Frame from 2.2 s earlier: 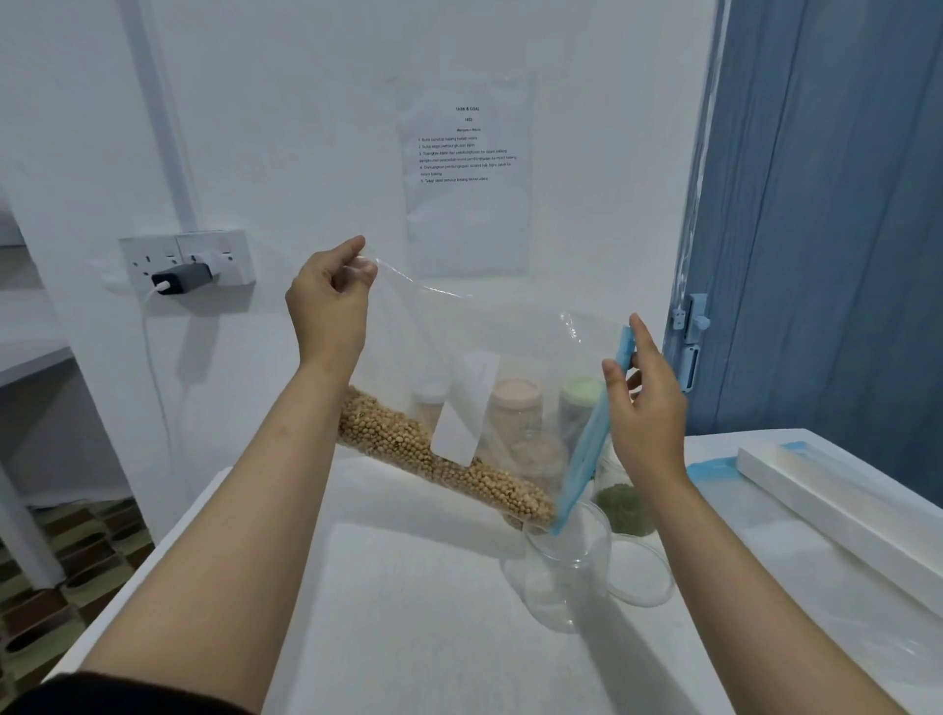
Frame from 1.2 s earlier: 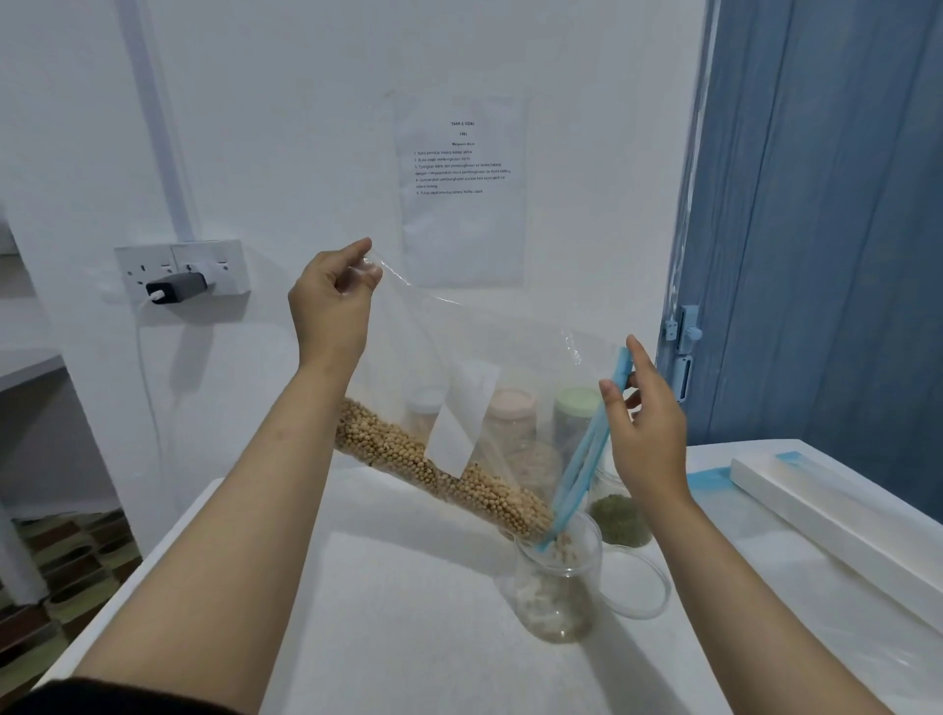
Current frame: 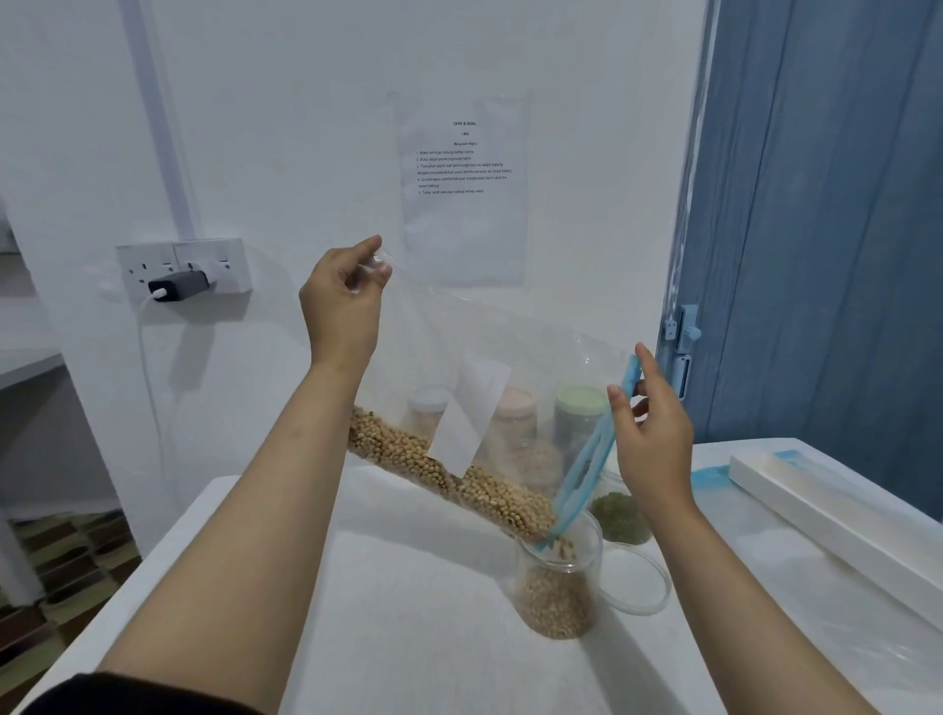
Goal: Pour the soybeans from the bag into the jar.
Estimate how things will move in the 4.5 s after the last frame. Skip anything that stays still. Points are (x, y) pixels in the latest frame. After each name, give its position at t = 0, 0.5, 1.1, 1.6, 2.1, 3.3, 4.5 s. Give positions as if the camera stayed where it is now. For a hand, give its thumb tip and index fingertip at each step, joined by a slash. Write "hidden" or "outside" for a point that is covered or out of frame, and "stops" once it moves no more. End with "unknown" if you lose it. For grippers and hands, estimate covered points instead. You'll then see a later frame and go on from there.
clear zip bag with blue seal: (482, 407) (483, 406) (483, 410) (488, 408) (494, 404) (499, 402) (507, 398)
left hand: (381, 267)/(379, 240) (384, 262)/(381, 236) (386, 263)/(384, 235) (391, 264)/(388, 238) (400, 262)/(397, 237) (410, 254)/(408, 226) (426, 250)/(424, 224)
right hand: (617, 384)/(643, 343) (620, 384)/(645, 344) (620, 385)/(643, 345) (628, 391)/(652, 350) (634, 394)/(658, 354) (642, 390)/(666, 350) (640, 388)/(662, 349)

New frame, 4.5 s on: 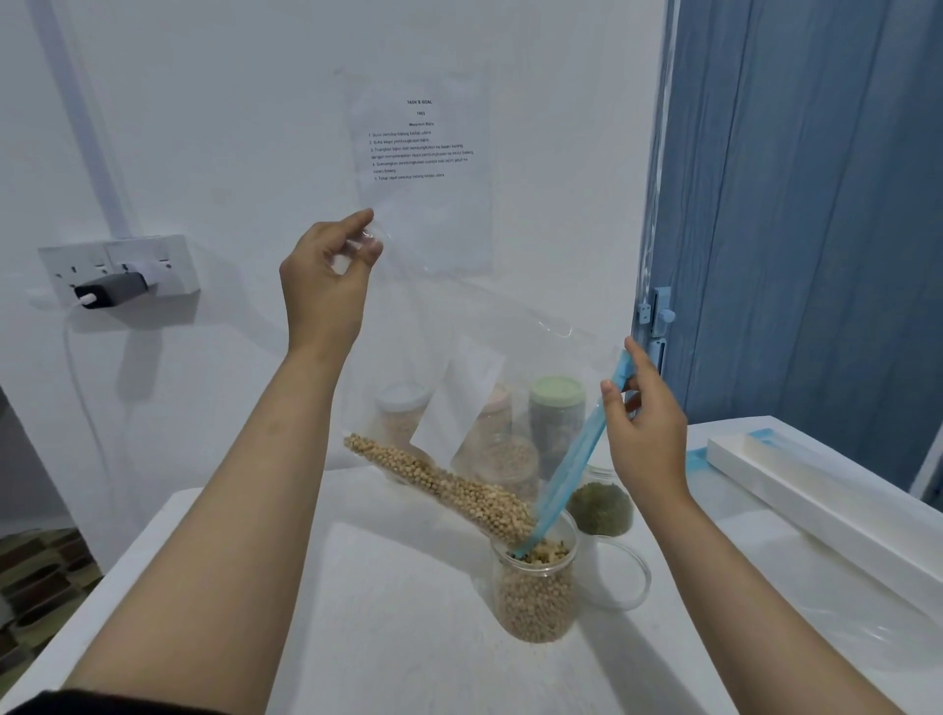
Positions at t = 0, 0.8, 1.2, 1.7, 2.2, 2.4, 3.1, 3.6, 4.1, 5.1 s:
right hand: (611, 380)/(632, 338) (609, 379)/(629, 333) (610, 380)/(631, 334) (615, 382)/(637, 333) (614, 382)/(632, 335) (611, 383)/(629, 338) (610, 383)/(625, 341) (607, 383)/(621, 342) (608, 381)/(624, 339) (503, 338)/(502, 275)

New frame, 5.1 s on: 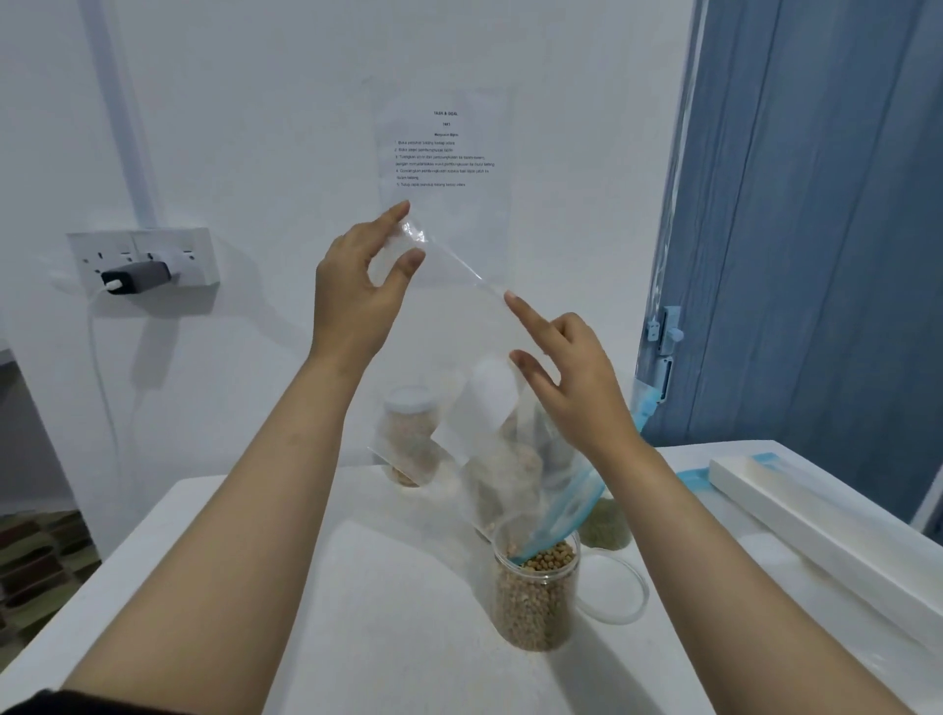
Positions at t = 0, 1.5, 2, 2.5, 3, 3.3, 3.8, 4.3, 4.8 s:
clear zip bag with blue seal: (494, 401) (517, 392) (521, 396) (527, 396) (527, 397) (530, 398) stops
left hand: (416, 249)/(401, 203) (409, 358)/(346, 310) (403, 354)/(359, 310) (398, 339)/(389, 315) (388, 342)/(375, 317) (404, 342)/(367, 320) (395, 356)/(405, 340) (414, 357)/(401, 323) (415, 367)/(395, 318)
right hand: (518, 346)/(521, 285) (600, 371)/(613, 319) (602, 376)/(620, 327) (610, 379)/(627, 331) (612, 380)/(627, 333) (614, 381)/(628, 334) (607, 385)/(621, 338) (615, 388)/(630, 339) (616, 385)/(632, 339)

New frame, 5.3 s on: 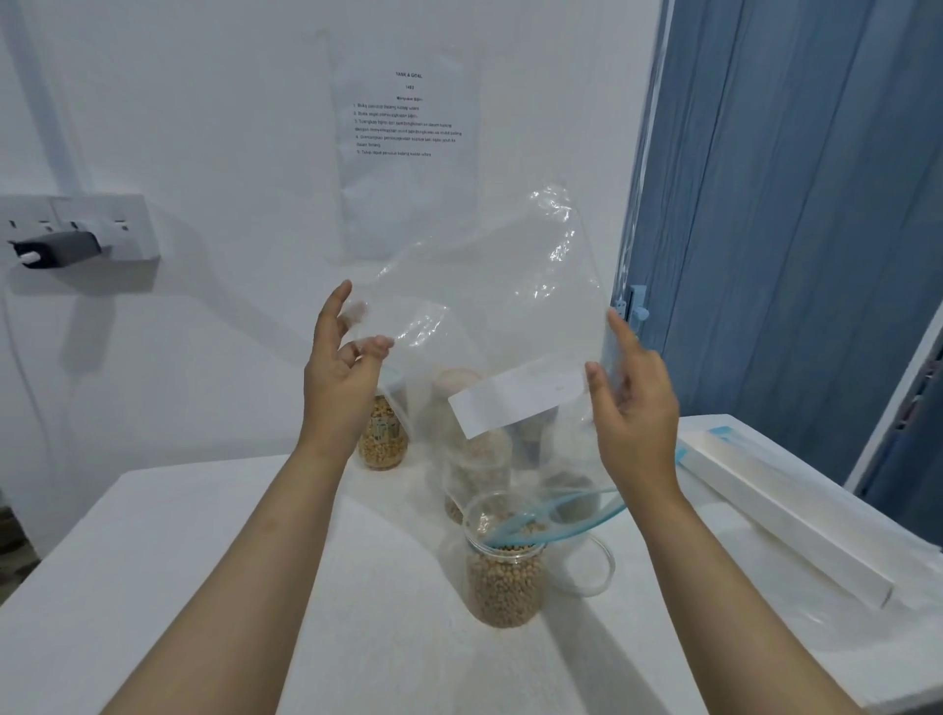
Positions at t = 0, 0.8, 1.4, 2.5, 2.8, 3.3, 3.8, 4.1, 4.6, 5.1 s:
left hand: (384, 340)/(350, 282) (366, 313)/(355, 294) (354, 323)/(354, 319) (365, 307)/(363, 292) (351, 316)/(359, 292) (362, 320)/(360, 289) (371, 321)/(363, 289) (410, 351)/(367, 288) (400, 370)/(391, 309) (381, 365)/(362, 307)
right hand: (591, 363)/(610, 314) (589, 372)/(610, 325) (587, 372)/(607, 325) (596, 372)/(613, 326) (596, 374)/(611, 326) (598, 381)/(615, 332) (596, 382)/(615, 333) (608, 380)/(622, 333) (610, 366)/(620, 320) (589, 371)/(622, 315)

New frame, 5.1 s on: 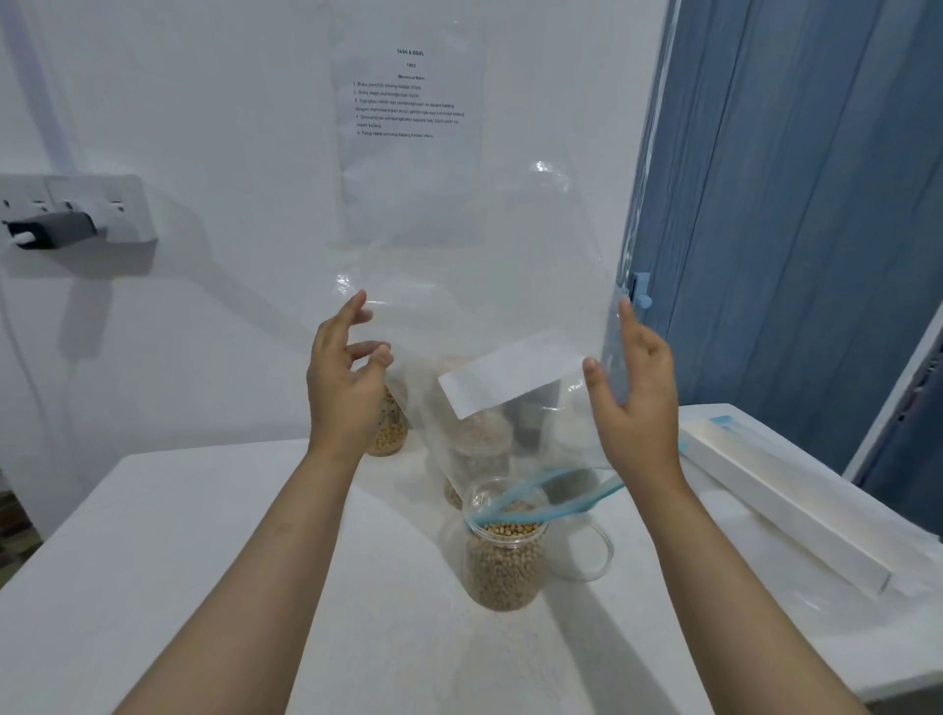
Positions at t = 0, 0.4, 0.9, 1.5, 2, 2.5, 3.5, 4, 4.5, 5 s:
clear zip bag with blue seal: (505, 354) (463, 356) (402, 393) (389, 453) (418, 464) (432, 452) (433, 354) (420, 348) (407, 348) (408, 342)
left hand: (381, 351)/(362, 291) (347, 394)/(306, 343) (334, 446)/(280, 419) (381, 432)/(361, 388) (369, 455)/(351, 430) (353, 469)/(321, 443) (296, 327)/(278, 279) (281, 338)/(253, 296) (280, 346)/(252, 307) (297, 356)/(261, 318)
right hand: (591, 358)/(626, 300) (550, 428)/(614, 395) (492, 369)/(539, 328) (449, 406)/(454, 377) (483, 412)/(493, 364) (501, 398)/(507, 351) (474, 464)/(506, 431) (499, 448)/(509, 415) (493, 476)/(488, 418) (509, 432)/(514, 386)

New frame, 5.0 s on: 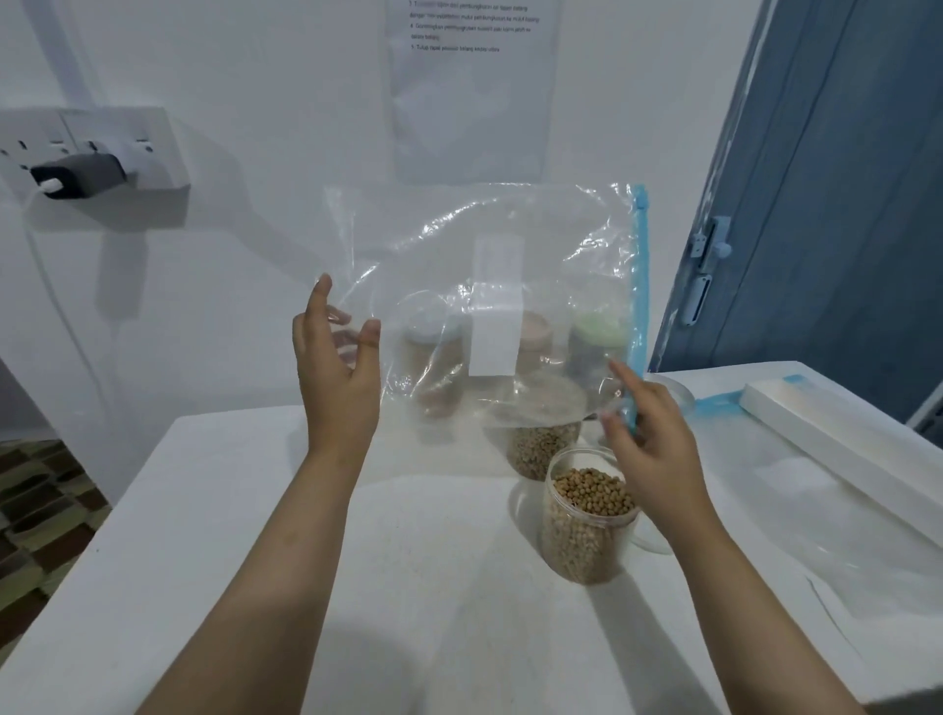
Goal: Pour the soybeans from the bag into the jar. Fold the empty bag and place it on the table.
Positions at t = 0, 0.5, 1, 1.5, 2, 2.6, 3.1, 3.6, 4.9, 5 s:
clear zip bag with blue seal: (494, 304) (618, 342) (830, 419) (884, 506) (891, 518) (914, 504) stops
long white box: (855, 454) (855, 454) (855, 454) (855, 454) (855, 454) (855, 454) (855, 454) (883, 478) (921, 371) (896, 377)
left hand: (370, 321)/(328, 278) (478, 342)/(449, 296) (682, 359)/(650, 339) (769, 455)/(731, 431) (738, 492)/(700, 466) (807, 495)/(762, 478) (835, 524)/(779, 492) (834, 520)/(777, 484) (835, 513)/(775, 470) (836, 501)/(776, 465)
right hand: (606, 406)/(613, 355) (744, 380)/(811, 344) (937, 374)/outside (890, 387)/(916, 367) (917, 479)/(891, 431) (935, 426)/(920, 400) outside outside outside outside

